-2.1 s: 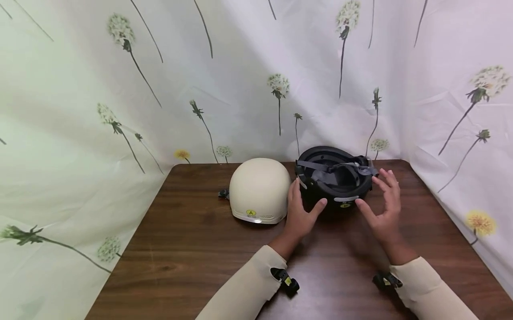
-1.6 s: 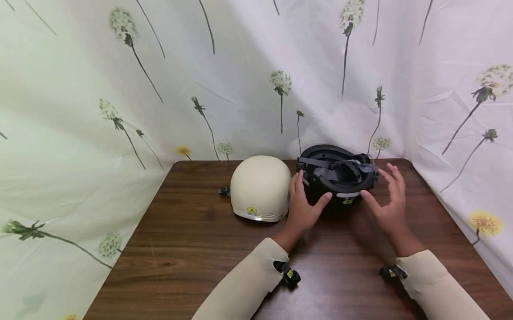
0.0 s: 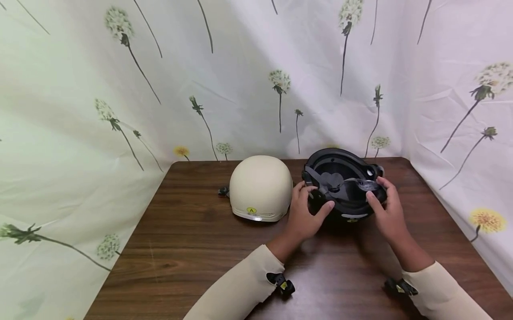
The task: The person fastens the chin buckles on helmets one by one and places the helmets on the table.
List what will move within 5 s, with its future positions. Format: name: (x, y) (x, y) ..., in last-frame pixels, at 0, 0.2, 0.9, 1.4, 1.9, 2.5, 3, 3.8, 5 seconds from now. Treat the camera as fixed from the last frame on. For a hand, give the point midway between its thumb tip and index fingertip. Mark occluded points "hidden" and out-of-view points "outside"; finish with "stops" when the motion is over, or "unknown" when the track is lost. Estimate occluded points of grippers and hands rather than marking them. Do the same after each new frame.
left hand: (313, 194) (314, 190) (335, 174) (350, 177) (356, 180) (355, 181) (357, 178) stops
right hand: (363, 183) (363, 183) (380, 175) (385, 173) (389, 170) (390, 168) (399, 162) (386, 157) (371, 165)

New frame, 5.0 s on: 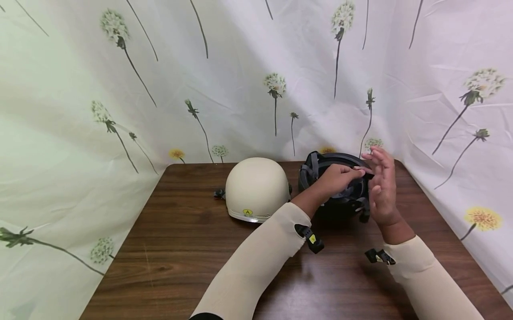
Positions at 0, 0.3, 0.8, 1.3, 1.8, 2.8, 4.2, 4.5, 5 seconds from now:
left hand: (350, 177) (349, 175) (344, 172) (341, 171) (341, 174) (342, 174) (345, 176) stops
right hand: (363, 167) (363, 166) (364, 168) (369, 177) (374, 184) (372, 193) (384, 185) (390, 181) (381, 168)

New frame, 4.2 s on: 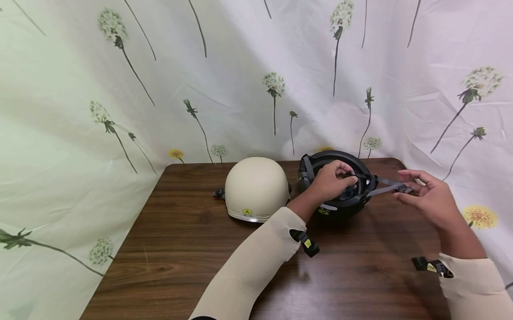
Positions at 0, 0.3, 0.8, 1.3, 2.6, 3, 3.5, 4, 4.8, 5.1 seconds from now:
left hand: (344, 175) (344, 175) (345, 176) (341, 172) (335, 165) (337, 165) (336, 166) (338, 170) (342, 172) (343, 172)
right hand: (383, 184) (389, 179) (380, 167) (365, 163) (354, 166) (353, 168) (353, 168) (359, 165) (353, 167) (353, 167)

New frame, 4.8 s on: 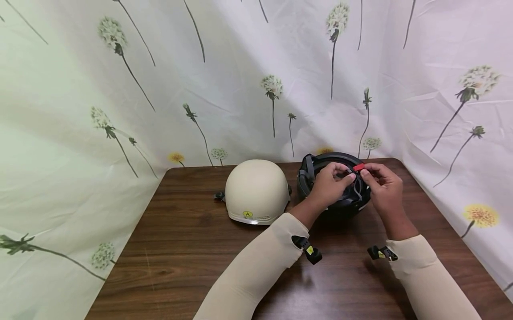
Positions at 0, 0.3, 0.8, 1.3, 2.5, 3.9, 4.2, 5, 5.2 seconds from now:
left hand: (341, 173) (341, 173) (340, 173) (336, 167) (302, 172) (299, 176) (300, 177) (304, 187) (306, 191)
right hand: (352, 168) (352, 168) (353, 166) (350, 165) (361, 175) stops

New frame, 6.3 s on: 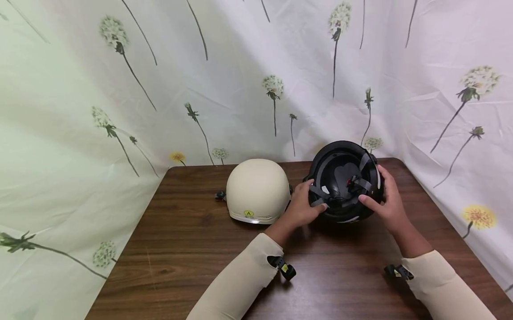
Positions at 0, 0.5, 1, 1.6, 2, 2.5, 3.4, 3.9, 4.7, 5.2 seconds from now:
left hand: (309, 191) (326, 193) (343, 198) (355, 194) (355, 193) (348, 194) (327, 194) (318, 199) (310, 195) (314, 195)

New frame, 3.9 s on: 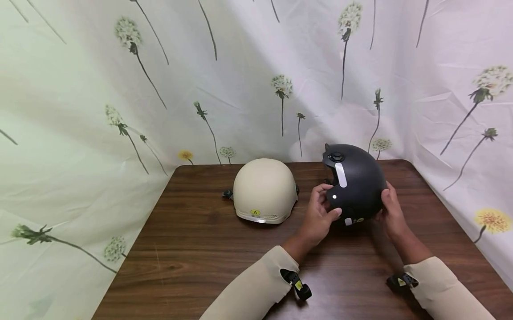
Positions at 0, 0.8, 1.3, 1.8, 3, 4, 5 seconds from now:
black helmet: (355, 184) (351, 183) (352, 182) (349, 183) (340, 195) stops
left hand: (326, 198) (317, 195) (322, 195) (325, 196) (325, 202) (327, 204) (317, 210)
right hand: (372, 182) (373, 181) (373, 183) (372, 182) (359, 187) stops

